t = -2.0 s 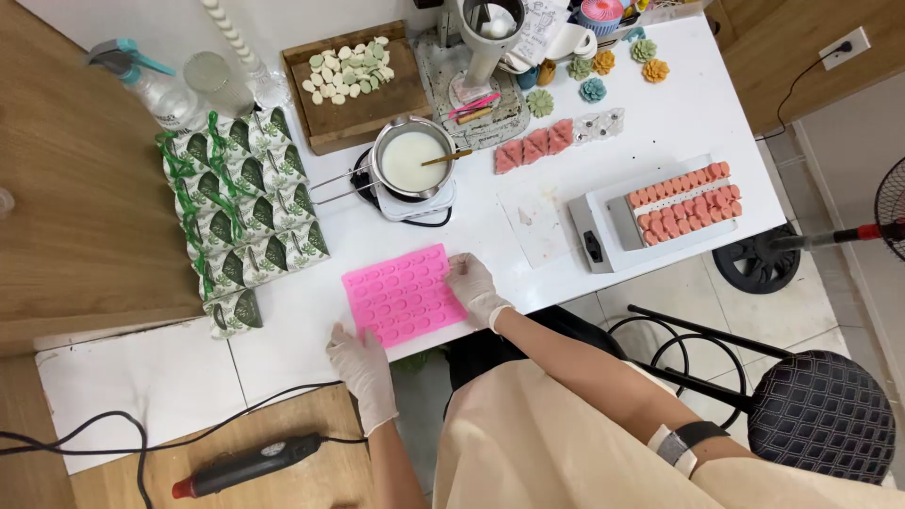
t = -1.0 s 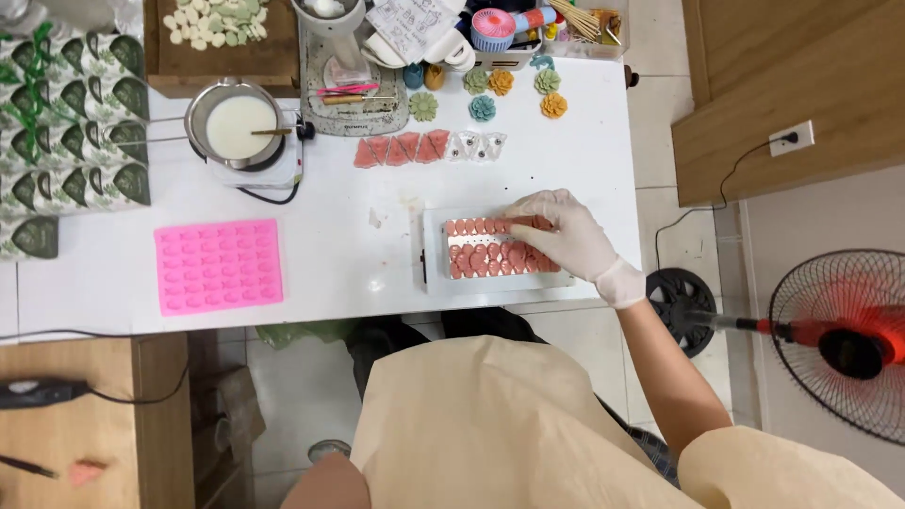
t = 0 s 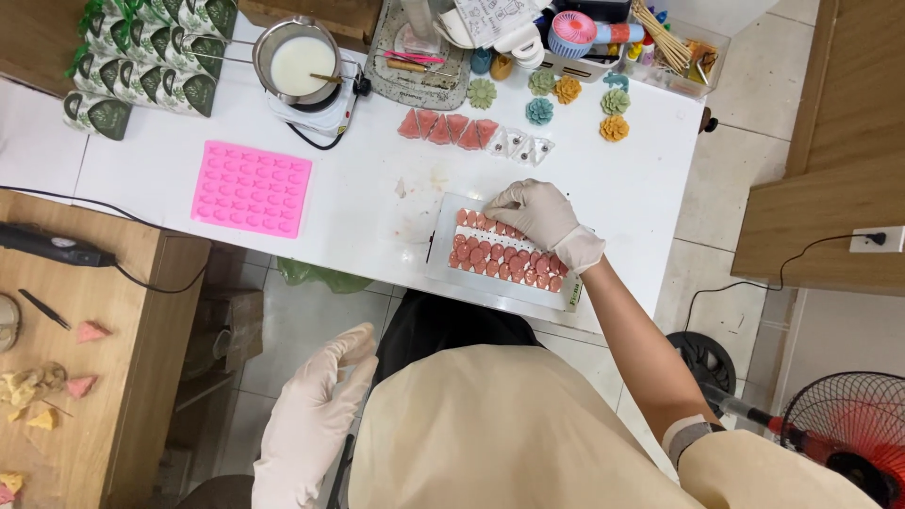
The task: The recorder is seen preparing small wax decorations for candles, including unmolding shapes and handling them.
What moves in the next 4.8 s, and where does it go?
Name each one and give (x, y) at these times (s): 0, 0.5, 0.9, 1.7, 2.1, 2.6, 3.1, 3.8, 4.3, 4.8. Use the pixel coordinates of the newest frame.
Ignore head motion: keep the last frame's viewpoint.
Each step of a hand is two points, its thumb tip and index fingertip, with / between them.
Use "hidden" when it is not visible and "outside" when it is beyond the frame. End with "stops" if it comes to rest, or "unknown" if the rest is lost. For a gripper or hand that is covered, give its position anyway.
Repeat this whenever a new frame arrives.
bunch of pink wax petals: (486, 223) (486, 223) (486, 223) (486, 223) (525, 228) (533, 234) (543, 235) (547, 231) (544, 225) (547, 220)
left hand: (369, 368)/(364, 329) (348, 349)/(341, 324) (362, 281)/(359, 274) (377, 227)/(360, 204) (488, 230)/(503, 203) (511, 254)/(523, 228) (521, 257)/(529, 234) (528, 259)/(530, 232) (524, 244)/(529, 230) (515, 256)/(537, 229)
right hand: (492, 217)/(492, 211) (430, 191)/(434, 188) (425, 199)/(426, 193) (559, 243)/(569, 215) (533, 260)/(536, 226) (538, 265)/(538, 233) (541, 263)/(537, 244) (539, 261)/(535, 247) (541, 245)/(533, 235) (551, 261)/(536, 238)

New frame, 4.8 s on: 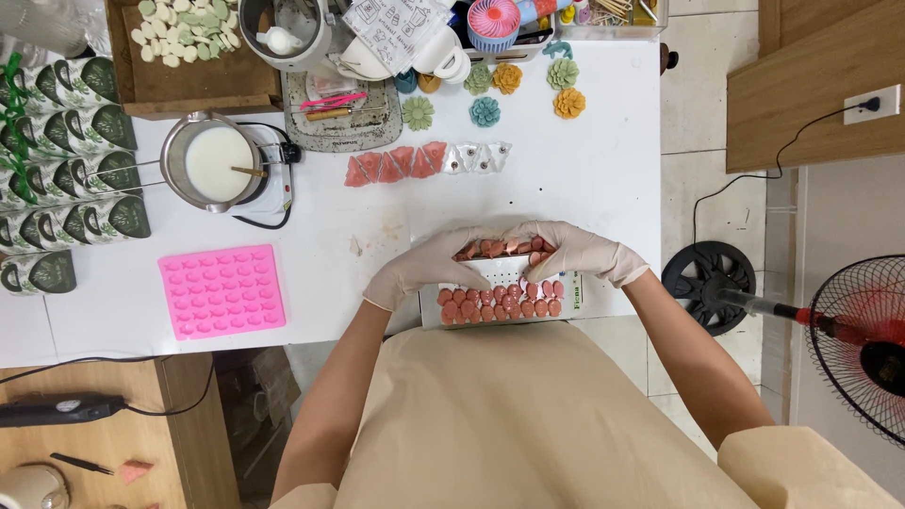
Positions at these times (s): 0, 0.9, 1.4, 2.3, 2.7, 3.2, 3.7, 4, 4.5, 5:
bunch of pink wax petals: (503, 247) (499, 251) (505, 245) (497, 247) (493, 242) (470, 206) (407, 174) (339, 180) (228, 127) (284, 83)
left hand: (487, 282)/(503, 239) (459, 293)/(499, 241) (469, 258)/(493, 233) (483, 244)/(494, 242) (478, 234)/(490, 232) (432, 190)/(443, 185) (348, 172)/(376, 144) (261, 187)/(292, 130) (158, 122)/(185, 88) (220, 83)/(258, 75)
right hand: (526, 273)/(504, 250) (527, 278)/(504, 255) (518, 269)/(496, 247) (506, 248)/(496, 244) (508, 234)/(495, 232) (491, 183)/(481, 188) (442, 119)/(407, 126) (366, 125)/(334, 120) (247, 90)/(241, 90) (321, 68)/(304, 69)

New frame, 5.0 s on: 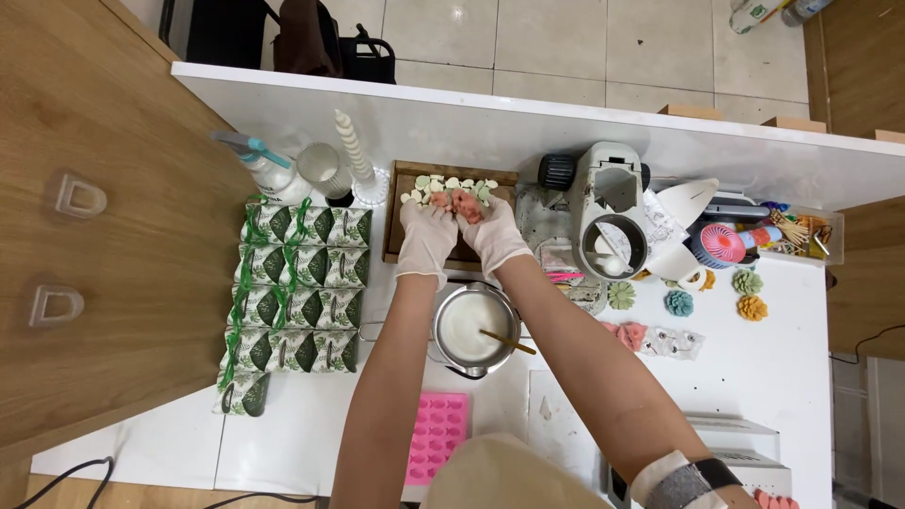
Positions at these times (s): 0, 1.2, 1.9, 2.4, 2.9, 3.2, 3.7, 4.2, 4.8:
bunch of pink wax petals: (460, 205) (437, 180) stops
bunch of pink wax petals: (776, 500) (776, 500) (731, 457) (725, 448) (732, 445) (726, 447) (729, 450) (712, 435) (675, 408)
bunch of pink wax petals: (698, 464) (698, 464) (674, 452) (663, 447) (694, 462) (693, 475) stops
left hand: (413, 198)/(438, 195) (675, 480)/(644, 432) (669, 433)/(651, 410) (657, 432)/(621, 402) (667, 437)/(646, 402) (698, 442)/(680, 401) (718, 396)/(709, 399) (719, 386)/(714, 403) (677, 376)/(682, 385)
right hand: (485, 196)/(473, 195) outside/(766, 446) (716, 461)/(720, 434) (713, 461)/(711, 428) (716, 453)/(717, 425) (710, 456)/(710, 428) (710, 455)/(712, 429) (691, 445)/(693, 418) (680, 428)/(675, 406)

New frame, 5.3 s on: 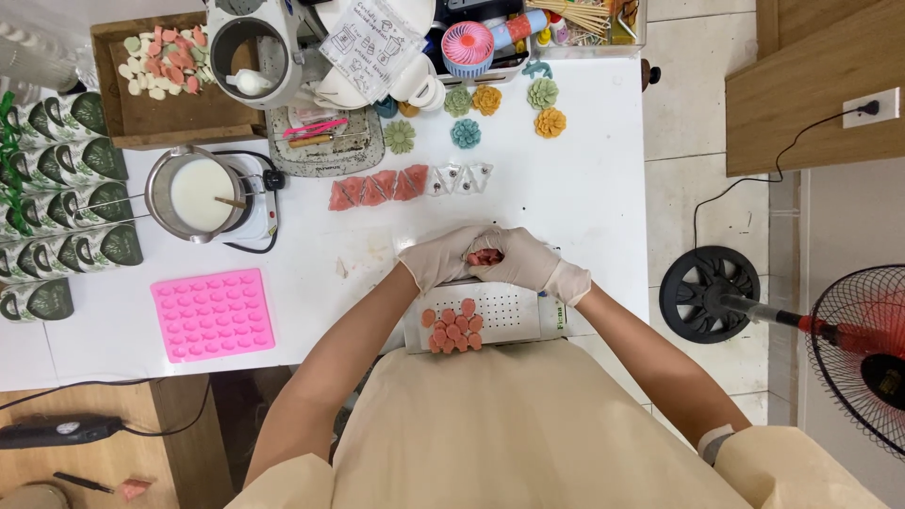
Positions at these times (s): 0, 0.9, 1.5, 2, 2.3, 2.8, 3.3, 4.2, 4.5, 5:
bunch of pink wax petals: (485, 257) (495, 224) (516, 183) (440, 208) (364, 205) (176, 102) (202, 68) hidden hidden hidden
bunch of pink wax petals: (452, 327) (452, 327) (452, 327) (452, 327) (452, 327) (452, 327) (452, 327) (452, 327) (452, 311) (450, 303)
left hand: (499, 231)/(505, 240) (494, 225)/(504, 224) (462, 166)/(488, 130) (398, 195)/(414, 152) (333, 186)/(340, 153) (150, 75)/(162, 71) (153, 45)/(186, 49) (183, 231)/(217, 188) (367, 300)/(390, 269) (391, 287)/(415, 253)
right hand: (476, 272)/(473, 259) (487, 226)/(480, 228) (553, 137)/(521, 165) (550, 165)/(429, 165) (383, 158)/(336, 157) (308, 209)/(296, 216) (352, 220)/(340, 222) (465, 336)/(475, 280) (453, 356)/(428, 306) (437, 328)/(423, 291)

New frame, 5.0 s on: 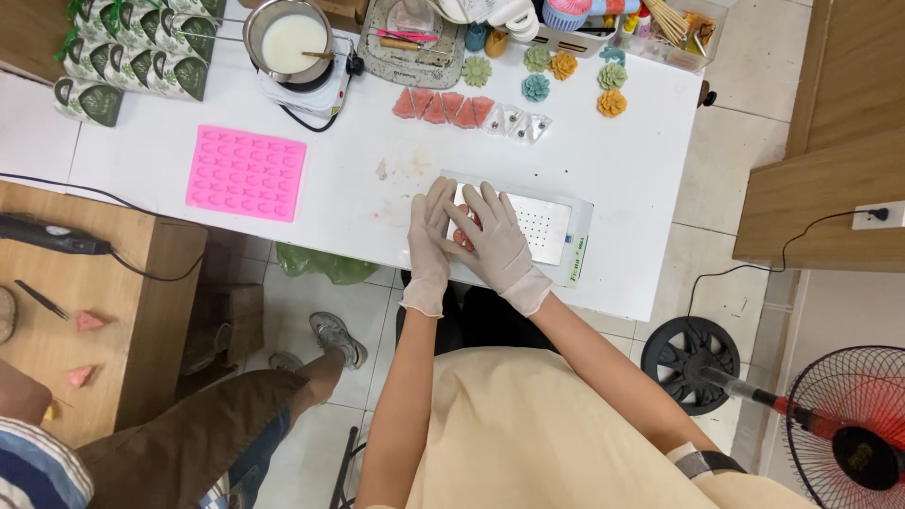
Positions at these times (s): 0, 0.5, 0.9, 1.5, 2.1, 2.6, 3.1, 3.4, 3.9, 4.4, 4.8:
bunch of pink wax petals: (464, 230) (445, 215) (429, 219) (423, 212) (419, 210) (350, 152) (299, 9) (320, 3) (317, 0) outside outside
left hand: (417, 198)/(444, 183) (416, 197)/(450, 179) (415, 194)/(447, 181) (436, 208)/(439, 197) (396, 186)/(410, 164) (331, 114)/(344, 95) outside outside (307, 6)/(312, 21) (326, 2)/outside (342, 4)/outside
right hand: (446, 246)/(447, 202) (434, 226)/(441, 198) (435, 194)/(430, 182) (407, 190)/(408, 183) (487, 166)/(458, 156) (472, 172)/(452, 169) (503, 165)/(493, 163) (495, 172)/(485, 170) (501, 171)/(488, 171) (498, 176)/(485, 175) (498, 185)/(486, 184)

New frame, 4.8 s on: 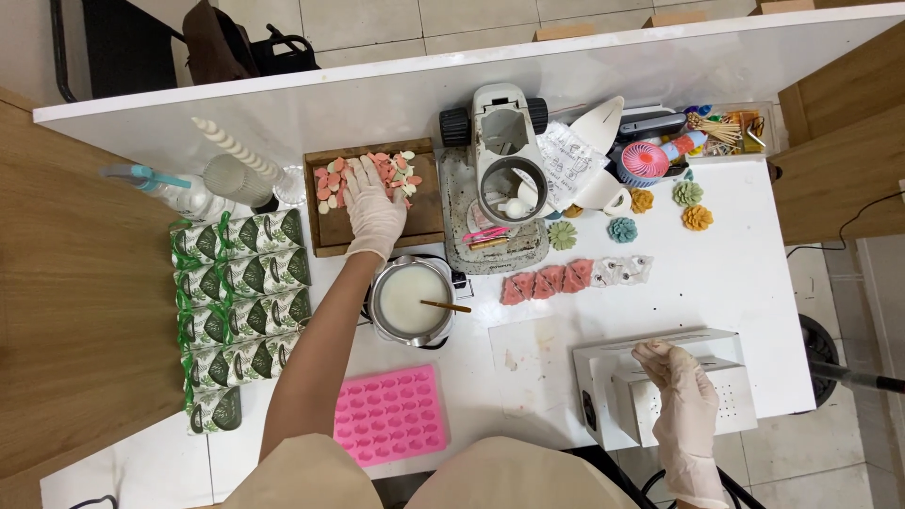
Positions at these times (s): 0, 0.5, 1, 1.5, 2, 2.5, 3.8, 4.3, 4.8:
triangular mold with pink wax: (578, 273) (578, 273) (578, 273) (578, 273) (578, 273) (580, 269) (694, 374) (697, 378) (679, 350)
left hand: (399, 187)/(359, 155) (384, 201)/(345, 162) (411, 337)/(389, 310) (552, 418)/(540, 386) (566, 430)/(546, 400) (567, 464)/(539, 445) (667, 361)/(659, 326) (676, 367)/(662, 332) (659, 350)/(644, 324)
right hand: (680, 353)/(657, 349) (700, 357)/(676, 353) (661, 337)/(644, 329) (720, 316)/(702, 306) (642, 297)/(633, 266) (577, 279)/(575, 252) (687, 363)/(669, 341) (686, 361)/(671, 342) (674, 351)/(658, 340)

